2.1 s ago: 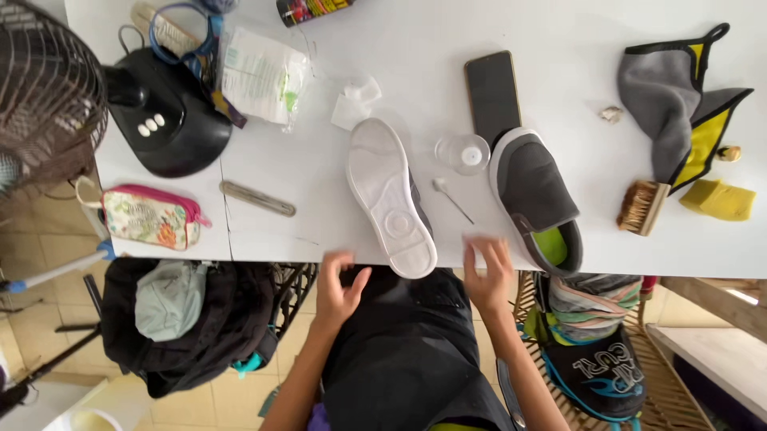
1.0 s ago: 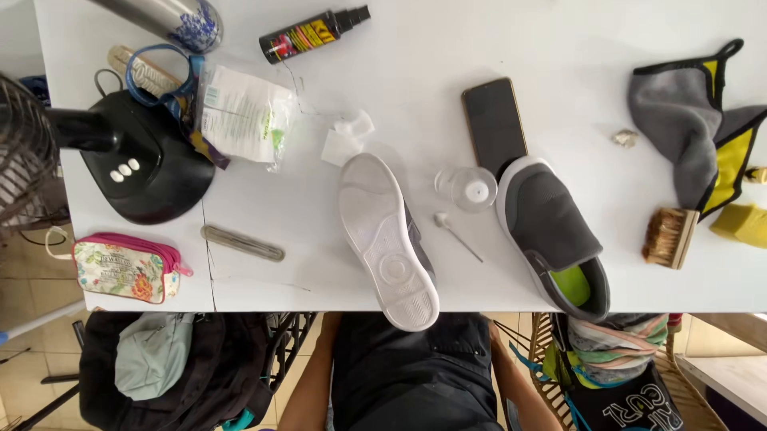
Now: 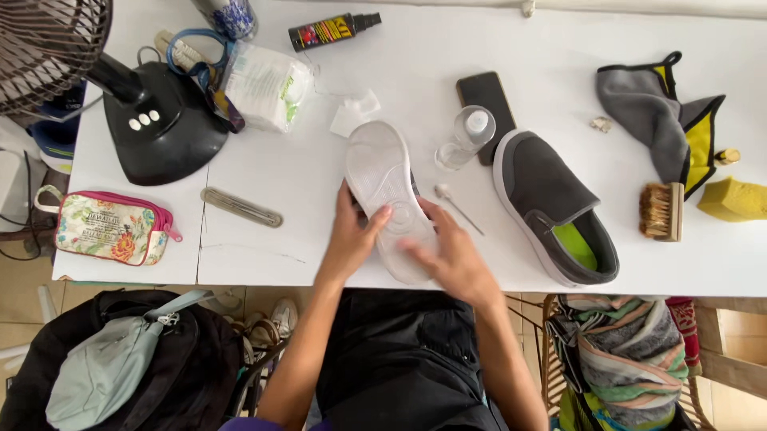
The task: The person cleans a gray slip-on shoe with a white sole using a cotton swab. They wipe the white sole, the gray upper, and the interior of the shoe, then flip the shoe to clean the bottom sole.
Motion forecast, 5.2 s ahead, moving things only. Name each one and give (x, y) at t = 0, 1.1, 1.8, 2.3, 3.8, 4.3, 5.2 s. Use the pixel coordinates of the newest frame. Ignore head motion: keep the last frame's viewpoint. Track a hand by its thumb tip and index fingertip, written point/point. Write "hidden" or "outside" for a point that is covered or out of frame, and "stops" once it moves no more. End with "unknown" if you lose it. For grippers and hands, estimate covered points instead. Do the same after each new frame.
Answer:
gray slip-on shoe with white sole: (391, 201) (399, 305) (399, 305) (398, 306) (381, 319) (376, 319) (385, 304)
white cotton swab wad: (442, 190) (453, 222) (410, 267) (406, 277) (408, 265) (378, 263) (416, 281)
thin metal swab stick: (465, 217) hidden (426, 268) (436, 279) hidden hidden hidden
left hand: (394, 203)/(354, 170) (400, 287)/(388, 223) (413, 272)/(405, 260) (400, 279)/(396, 273) (379, 237)/(406, 235) (382, 240)/(411, 239) (385, 234)/(410, 242)
right hand: (399, 239)/(414, 196) (457, 221)/(450, 225) (420, 264)/(426, 262) (415, 275)/(417, 265) (417, 270)/(407, 262) (393, 258)/(389, 267) (459, 285)/(425, 280)

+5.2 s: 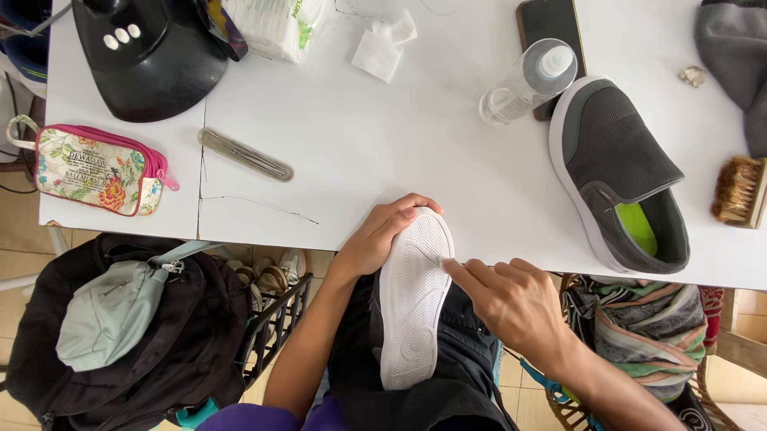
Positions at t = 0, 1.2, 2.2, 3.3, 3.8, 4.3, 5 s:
white cotton swab wad: (441, 262) (424, 252) (453, 256) (438, 227) (414, 213) (430, 213) (401, 228)
right hand: (491, 271)/(453, 263) (452, 256)/(432, 256) (475, 262)/(459, 260) (456, 232)/(449, 234) (433, 218)/(425, 219) (448, 219)/(443, 220) (421, 240)/(414, 245)

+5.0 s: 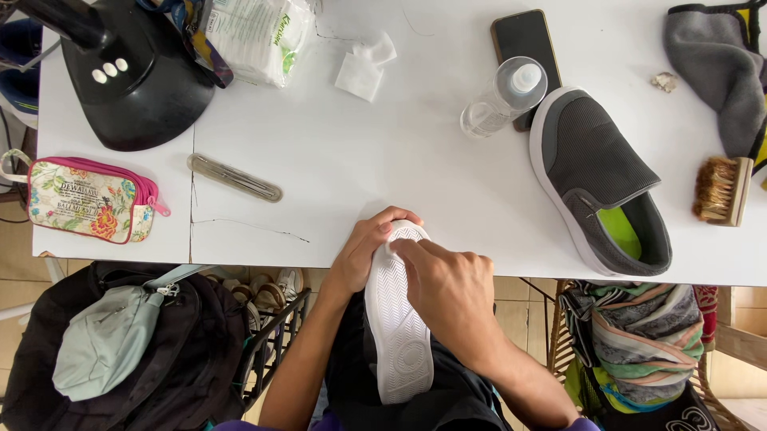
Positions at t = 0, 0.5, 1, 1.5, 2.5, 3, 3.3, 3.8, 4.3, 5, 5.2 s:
gray slip-on shoe with white sole: (397, 312) (403, 319) (413, 325) stops
white cotton swab wad: (391, 244) (397, 253) (438, 246) (448, 239) (443, 185) (434, 155) (426, 165) (428, 172) (413, 180) (441, 200) (432, 201)
clear plastic bottle with white top: (505, 96) (505, 96) (505, 96) (505, 96) (500, 113) (477, 168) (486, 173) (503, 174) (487, 178) stops
left hand: (388, 223)/(423, 222) (391, 222)/(425, 218) (444, 267)/(439, 242) (446, 244)/(442, 233) (448, 178)/(452, 174) (435, 164)/(433, 143) (429, 173)/(427, 153) (431, 183)/(432, 171) (423, 197)/(410, 170) (440, 207)/(437, 190) (444, 214)/(439, 192)
right hand: (410, 255)/(404, 260) (411, 251)/(403, 253) (445, 245)/(444, 242) (462, 243)/(461, 233) (468, 121)/(530, 74) (456, 184)/(494, 127) (478, 181)/(484, 143) (489, 181)/(451, 153) (467, 188)/(441, 157) (453, 185)/(522, 135) (487, 206)/(538, 193)

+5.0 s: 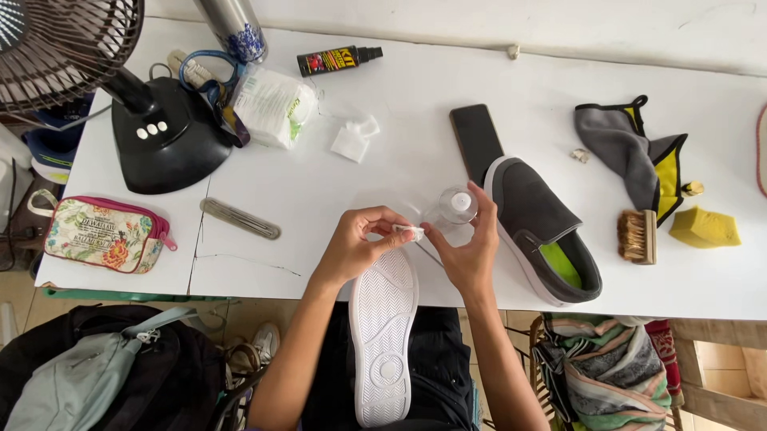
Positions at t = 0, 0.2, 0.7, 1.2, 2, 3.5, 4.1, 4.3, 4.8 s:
white cotton swab wad: (413, 232) (406, 232) (419, 250) (419, 253) (414, 255) (410, 257) (407, 262) (403, 271) (392, 273)
thin metal swab stick: (430, 254) (430, 254) (436, 261) (441, 267) (431, 264) hidden hidden hidden hidden
left hand: (413, 237)/(411, 226) (416, 242)/(412, 227) (417, 255)/(420, 247) (413, 255)/(414, 246) (412, 253)/(409, 259) (410, 265)/(407, 253) (387, 238)/(405, 237) (390, 234)/(420, 250) (397, 241)/(422, 249)
right hand: (423, 223)/(473, 185) (450, 238)/(488, 226) (417, 256)/(422, 253) (431, 257)/(440, 253) (421, 259)/(430, 256) (414, 261)/(408, 261) (411, 267)/(410, 263) (410, 278)/(408, 271) (413, 274)/(404, 279)

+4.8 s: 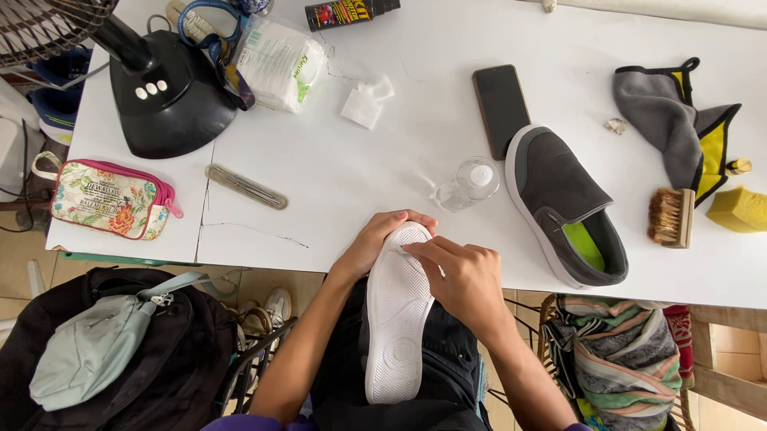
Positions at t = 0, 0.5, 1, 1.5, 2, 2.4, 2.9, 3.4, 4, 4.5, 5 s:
white cotton swab wad: (401, 248) (400, 249) (418, 267) (447, 284) (432, 277) (435, 273) (426, 242) (423, 239) (403, 235) (399, 251) (391, 257)
left hand: (408, 214)/(434, 222) (407, 217)/(437, 228) (410, 222)/(435, 233) (410, 231)/(434, 234) (402, 228)/(429, 229) (401, 226)/(427, 234) (404, 224)/(432, 227) (404, 227)/(433, 227) (398, 217)/(431, 232) (403, 224)/(432, 228) (399, 228)/(429, 228)
right hand: (423, 249)/(414, 254) (418, 245)/(412, 257) (438, 272)/(429, 280) (477, 290)/(460, 290) (450, 279)/(442, 284) (458, 277)/(439, 277) (445, 252)/(434, 251) (438, 245)/(431, 246) (417, 243)/(410, 245) (413, 256)/(406, 248) (416, 261)/(403, 265)

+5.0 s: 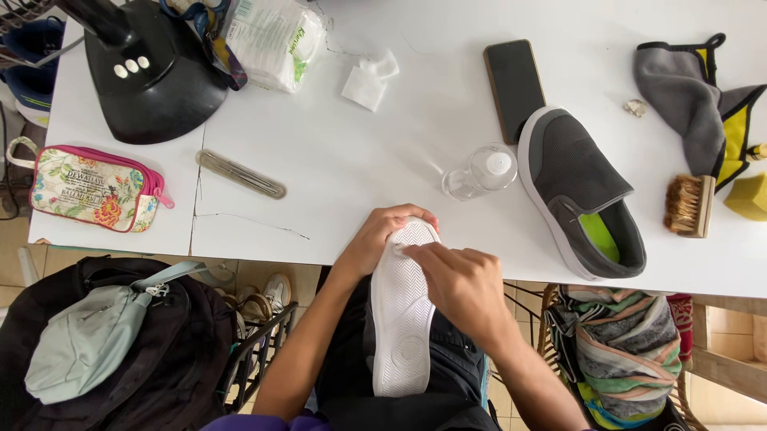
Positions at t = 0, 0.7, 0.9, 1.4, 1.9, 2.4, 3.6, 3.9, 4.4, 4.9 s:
white cotton swab wad: (399, 250) (400, 248) (396, 247) (420, 261) (407, 250) (400, 248) (413, 254) (435, 272) (405, 251) (430, 271)
right hand: (425, 255)/(411, 259) (424, 251)/(412, 254) (422, 253)/(409, 256) (458, 283)/(429, 267) (432, 255)/(417, 254) (424, 255)/(412, 256) (446, 265)/(419, 256) (457, 285)/(439, 277) (433, 262)/(412, 259) (455, 280)/(434, 274)

